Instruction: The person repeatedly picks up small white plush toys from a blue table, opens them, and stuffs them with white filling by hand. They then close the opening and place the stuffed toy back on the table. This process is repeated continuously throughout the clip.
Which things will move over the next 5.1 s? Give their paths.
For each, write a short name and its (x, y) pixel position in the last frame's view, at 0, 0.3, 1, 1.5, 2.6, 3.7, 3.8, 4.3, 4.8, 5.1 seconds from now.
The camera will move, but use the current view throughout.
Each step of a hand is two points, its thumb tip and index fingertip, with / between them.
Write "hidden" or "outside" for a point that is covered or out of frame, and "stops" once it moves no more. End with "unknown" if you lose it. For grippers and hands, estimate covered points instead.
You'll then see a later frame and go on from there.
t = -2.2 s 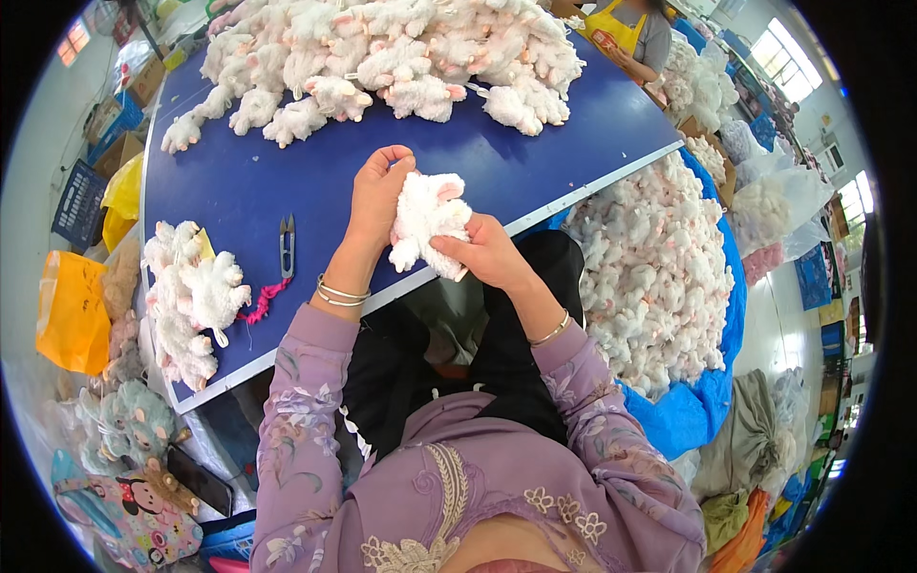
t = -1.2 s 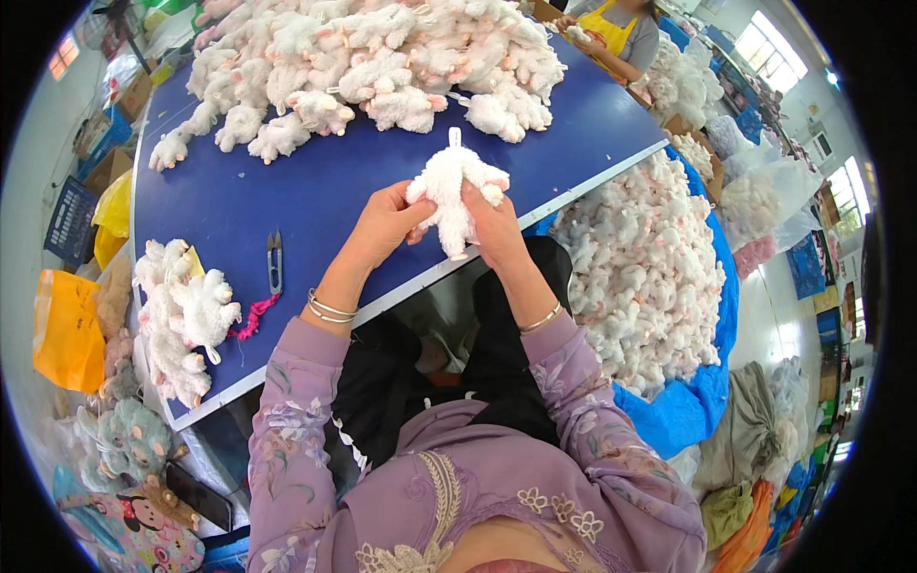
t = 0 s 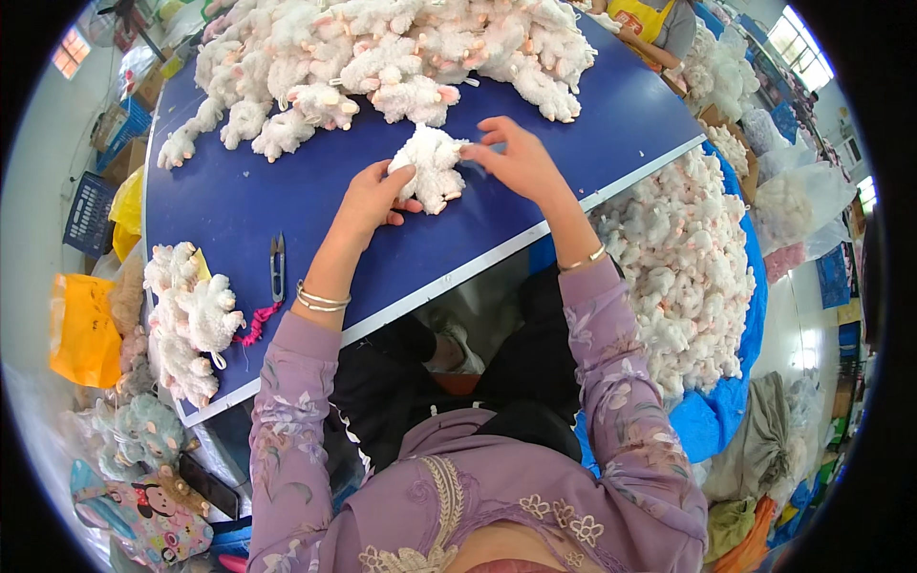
white plush toy: (324, 105) (324, 105) (324, 105) (324, 105) hidden (456, 145) (458, 149) (456, 202) (460, 211) (441, 167)
white plush toy: (284, 132) (284, 132) (284, 132) (284, 132) (284, 132) (394, 151) (394, 148) stops
left hand: (415, 168)/(411, 169) (434, 169)/(438, 164) (421, 161)/(426, 154) (402, 154)/(400, 145) (168, 189)/(177, 179) (450, 168)/(453, 172) (445, 171)/(447, 169) (443, 183)/(446, 181) (439, 185)/(456, 179) (422, 156)/(424, 143)
right hand: (482, 145)/(485, 133) (474, 155)/(466, 153) (461, 175)/(462, 167) (467, 160)/(461, 150) (485, 157)/(480, 162) (471, 161)/(467, 137) (477, 163)/(468, 141) (468, 169)/(454, 169) (468, 147)/(448, 145) (479, 149)/(461, 145)

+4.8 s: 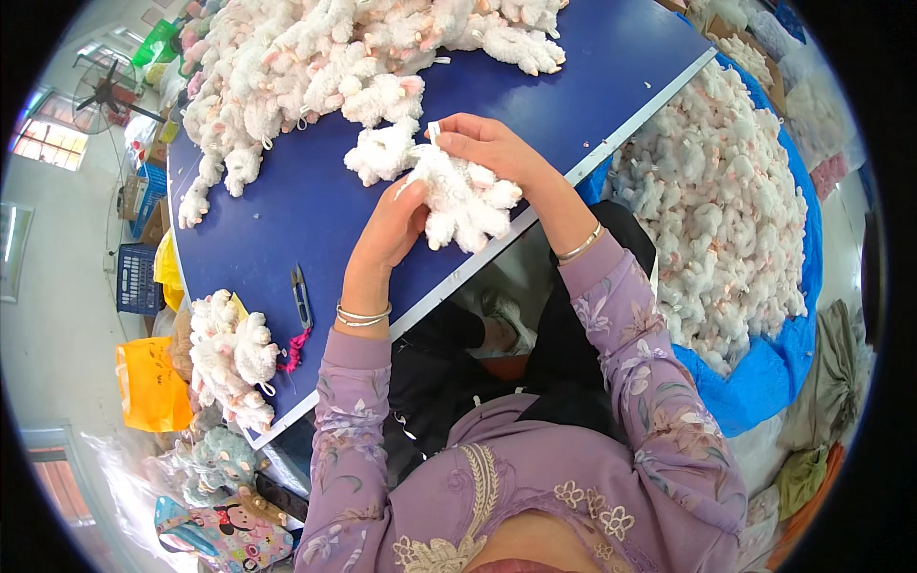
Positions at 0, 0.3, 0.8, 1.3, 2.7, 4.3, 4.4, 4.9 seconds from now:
white plush toy: (461, 198) (430, 158) (445, 165) (451, 176) (402, 164) (394, 163) (398, 161) (411, 161)
left hand: (424, 181)/(447, 167) (401, 156)/(404, 140) (401, 179)/(422, 137) (428, 162)/(438, 156) (361, 158)/(384, 145) (343, 158)/(357, 145) (349, 156)/(362, 144) (364, 148)/(379, 136)
right hand: (445, 132)/(429, 134) (455, 132)/(442, 130) (476, 105)/(460, 122) (466, 122)/(466, 136) (443, 170)/(436, 151) (431, 180)/(434, 166) (436, 182)/(438, 170) (458, 200)/(461, 187)

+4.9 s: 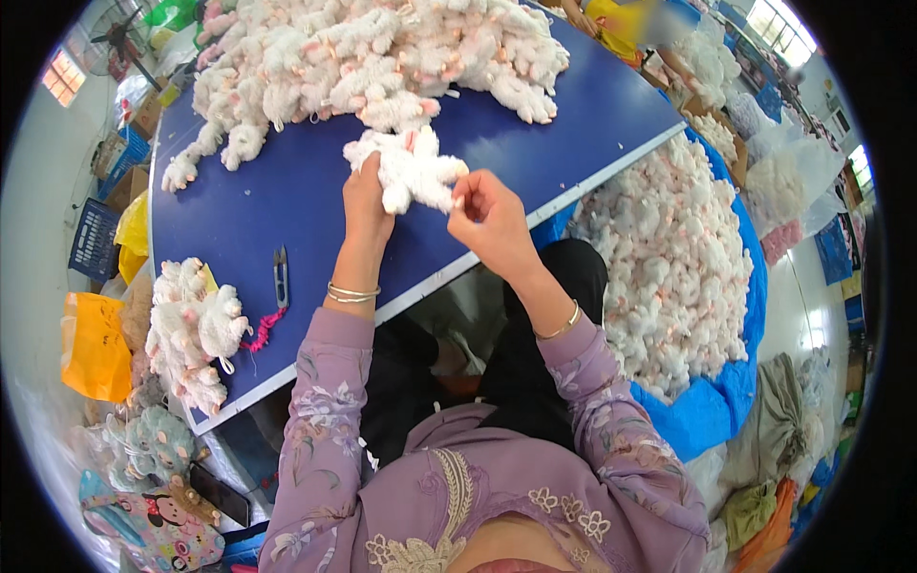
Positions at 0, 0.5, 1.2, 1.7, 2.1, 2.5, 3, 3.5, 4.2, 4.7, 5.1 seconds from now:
white plush toy: (365, 149) (365, 149) (393, 153) (430, 161) (421, 169) (422, 171) (420, 178) (419, 173) (429, 190) (457, 189) (462, 187)
left hand: (373, 152)/(387, 146) (378, 152)/(396, 151) (401, 173)/(387, 149) (406, 166)/(422, 158) (412, 159)/(427, 154) (413, 161)/(430, 159) (413, 163)/(427, 157) (408, 162)/(413, 152) (422, 176)/(428, 178) (436, 165)/(451, 172) (441, 185)/(443, 196)
right hand: (453, 211)/(459, 200) (455, 201)/(465, 173) (494, 164)/(489, 160) (455, 177)/(457, 159) (445, 182)/(457, 164) (453, 182)/(464, 166) (460, 204)/(471, 197) (433, 210)/(433, 199) (453, 244)/(449, 233) (482, 173)/(484, 168) (502, 168)/(496, 167)

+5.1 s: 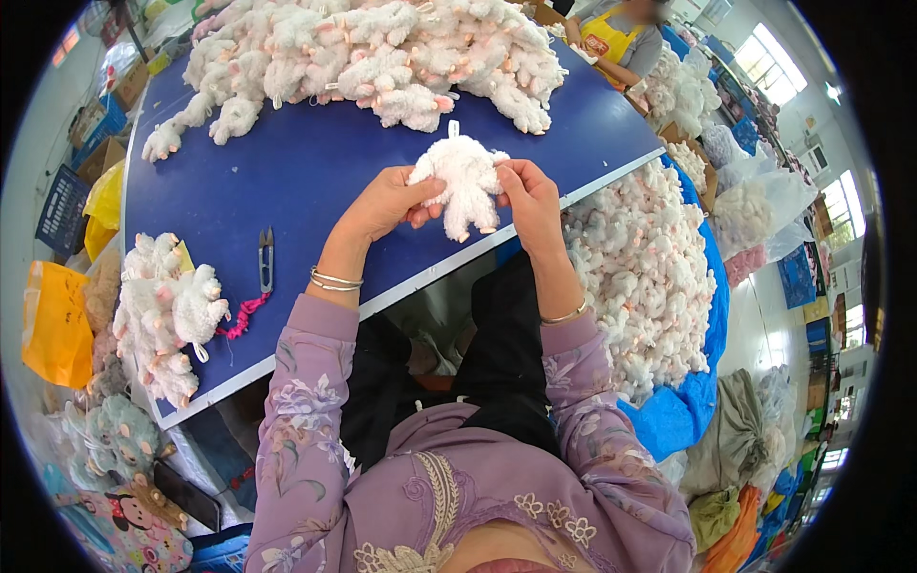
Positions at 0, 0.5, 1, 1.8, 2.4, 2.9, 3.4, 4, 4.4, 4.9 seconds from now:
white plush toy: (411, 106) (411, 106) (437, 133) (435, 177) (460, 173) (455, 187) (423, 153) (470, 130) hidden hidden
left hand: (441, 179)/(441, 191) (417, 157)/(426, 166) (431, 164)/(399, 134) (448, 189)/(450, 176) (469, 213)/(468, 224) (470, 218)/(475, 237) (436, 167)/(463, 182) (460, 197)/(462, 202) (398, 104)/(405, 117) (150, 105)/(151, 111)
right hand: (501, 169)/(494, 168) (484, 100)/(489, 94) (453, 107)/(450, 108) (449, 152)/(441, 152) (478, 106)/(479, 126) (444, 137)/(445, 146) (482, 156)/(458, 182) (500, 147)/(487, 135) (464, 131)/(465, 133) (472, 146)/(476, 155)

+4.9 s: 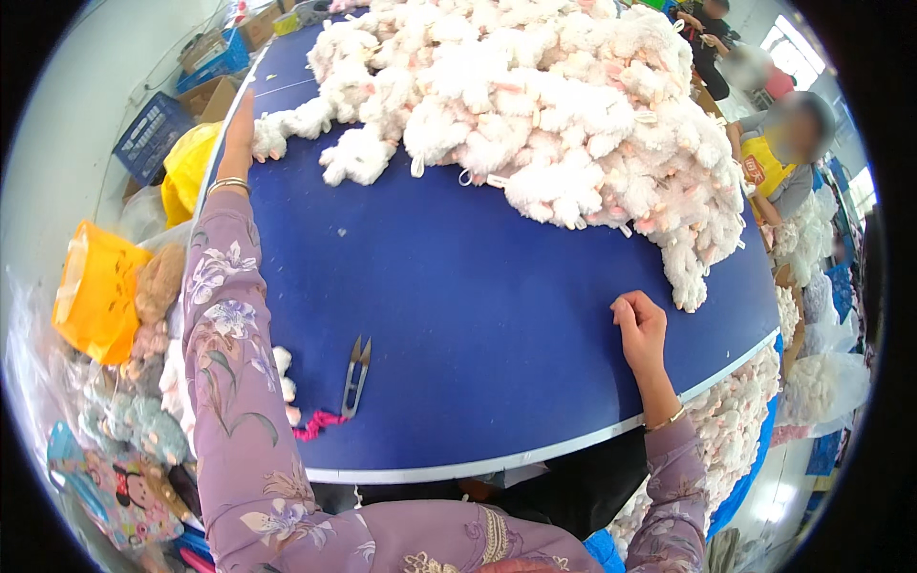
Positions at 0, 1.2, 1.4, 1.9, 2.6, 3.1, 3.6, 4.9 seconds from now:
bunch of white plush toys: (537, 143) (630, 320) (631, 379) (603, 383) stops
white plush toy: hidden hidden (597, 426) (599, 421) (587, 499) (545, 471) (526, 484) (562, 466)
left hand: (254, 84)/(256, 88) (567, 248)/(544, 194) (588, 335)/(594, 283) (596, 384)/(603, 357) (565, 468)/(575, 436) (552, 442)/(575, 431) (540, 442)/(563, 431) (577, 457)/(589, 419)
right hand: (617, 299)/(616, 307) (663, 340)/(692, 324) (663, 341)/(692, 328) (654, 373)/(664, 361) (618, 476)/(602, 462) (585, 495)/(603, 491) (553, 503)/(571, 503) (562, 493)/(586, 496)

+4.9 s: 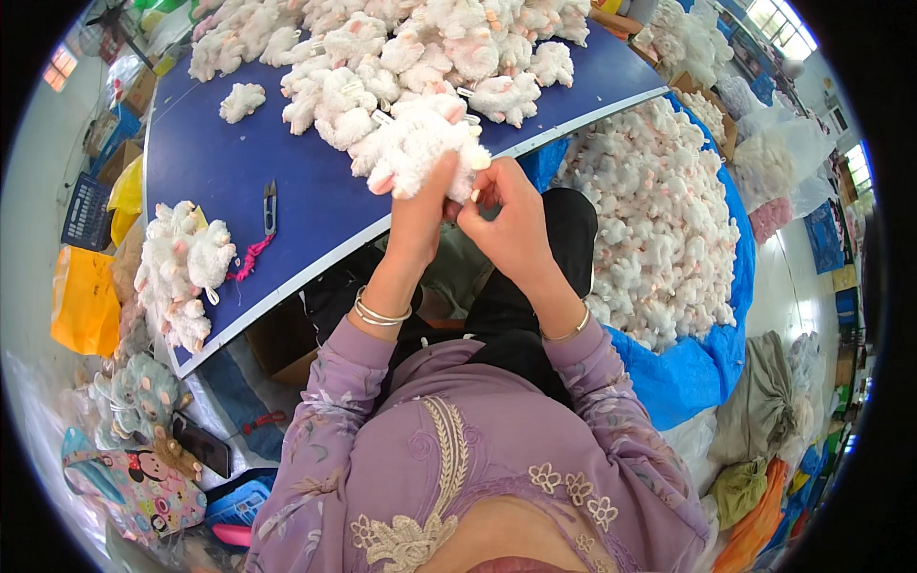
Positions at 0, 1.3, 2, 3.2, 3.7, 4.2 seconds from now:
white plush toy: (423, 150) (413, 173) (436, 181) hidden hidden hidden
white plush toy: (380, 143) (380, 143) (380, 143) (435, 156) (353, 153) (417, 177)
left hand: (447, 156)/(450, 139) (404, 166)/(415, 153) (396, 174)/(421, 169) (414, 162)/(423, 150) (355, 145)/(368, 129) (403, 164)/(408, 153)
right hand: (468, 206)/(484, 190) (461, 222)/(472, 215) (475, 190)/(473, 191) (458, 179)/(455, 164) (490, 186)/(496, 185) (460, 196)/(472, 170)

